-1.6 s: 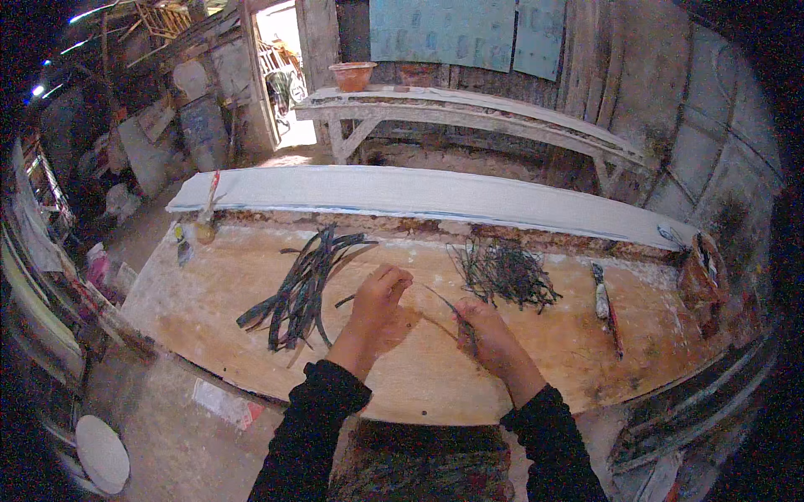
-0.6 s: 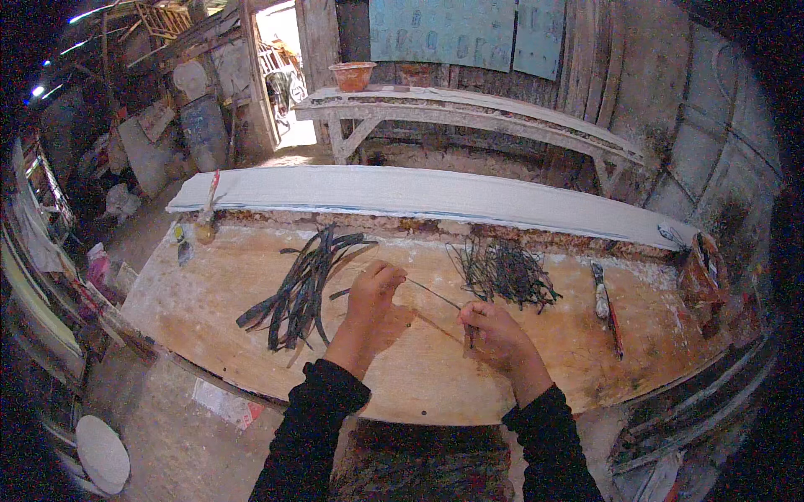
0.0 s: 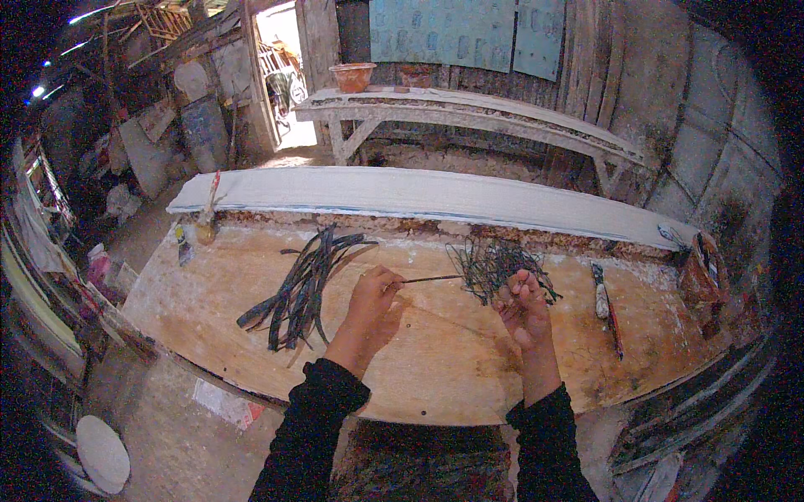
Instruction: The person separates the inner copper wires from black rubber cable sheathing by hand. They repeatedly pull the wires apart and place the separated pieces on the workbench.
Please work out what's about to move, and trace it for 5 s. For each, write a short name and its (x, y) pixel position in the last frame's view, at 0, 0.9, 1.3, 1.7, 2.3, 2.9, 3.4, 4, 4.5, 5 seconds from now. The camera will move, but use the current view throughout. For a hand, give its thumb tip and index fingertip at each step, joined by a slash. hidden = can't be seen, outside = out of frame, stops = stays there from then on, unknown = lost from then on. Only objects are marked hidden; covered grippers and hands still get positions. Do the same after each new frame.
black rubber cable strip: (425, 279) (462, 287) (459, 284) (463, 284) (444, 270) (417, 276) (414, 279) (443, 272) (445, 271) (441, 308)
left hand: (405, 297)/(399, 284) (450, 316)/(453, 310) (452, 320)/(455, 313) (454, 320)/(454, 316) (446, 306)/(446, 309) (442, 304)/(442, 305) (446, 307)/(445, 305) (445, 304)/(439, 303) stops
right hand: (525, 287)/(518, 276) (460, 305)/(464, 304) (458, 305)/(464, 306) (457, 308)/(466, 309) (453, 319)/(453, 310) (453, 317)/(457, 314) (455, 310)/(453, 306) (453, 308)/(453, 311) (456, 317)/(459, 315) (444, 329)/(447, 314)

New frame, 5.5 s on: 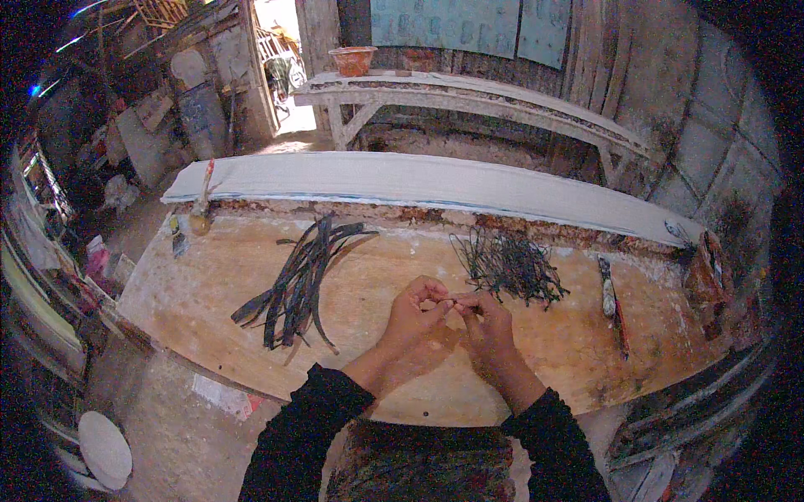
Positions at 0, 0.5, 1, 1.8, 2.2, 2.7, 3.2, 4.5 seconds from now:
black rubber cable strip: (452, 302) (457, 309) (457, 302) (454, 307) (455, 308) (460, 329) (464, 332) (467, 335)
left hand: (450, 303)/(444, 291) (455, 313)/(451, 300) (451, 307)/(443, 285) (449, 304)/(446, 293) (449, 305)/(453, 299) (458, 315)/(461, 305) (452, 309)/(456, 307) (406, 276)/(407, 273)

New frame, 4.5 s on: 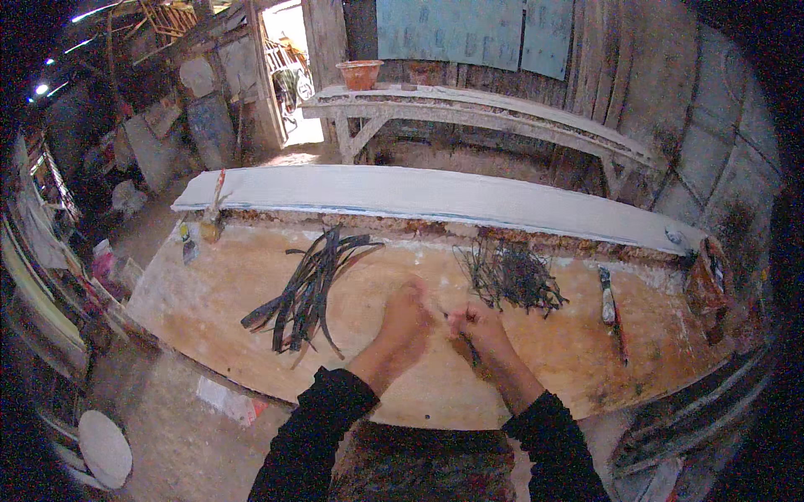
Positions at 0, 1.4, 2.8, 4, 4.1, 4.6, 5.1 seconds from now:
black rubber cable strip: (467, 341) (455, 339) (569, 330) (577, 336) stops
left hand: (408, 284)/(409, 282) (443, 337)/(445, 338) (550, 348)/(548, 350) stops
right hand: (449, 320)/(450, 323) (439, 346)/(442, 352) (723, 232)/(723, 227) (723, 238)/(728, 235) stops

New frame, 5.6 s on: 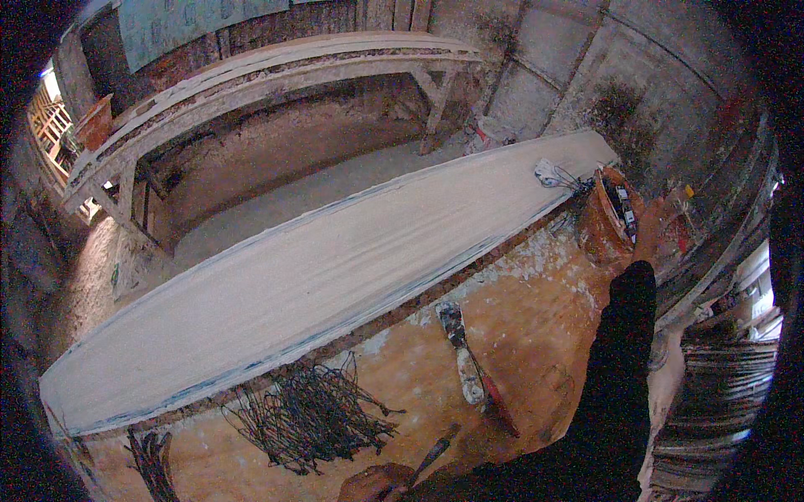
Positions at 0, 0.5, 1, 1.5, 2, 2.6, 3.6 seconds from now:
black rubber cable strip: (432, 454) (435, 454) (430, 452) (433, 454) (435, 453) (431, 458) (254, 420)
left hand: (401, 485)/(407, 480) (403, 485)/(407, 481) (403, 484)/(406, 481) (407, 486)/(408, 480) (402, 488)/(403, 485) (404, 486)/(405, 481) (249, 461)/(242, 452)
right hand: (638, 180)/(644, 173) (637, 181)/(645, 173) (638, 181)/(646, 174) (638, 185)/(646, 178) (635, 188)/(644, 181) (643, 189)/(651, 180) (265, 441)/(266, 438)

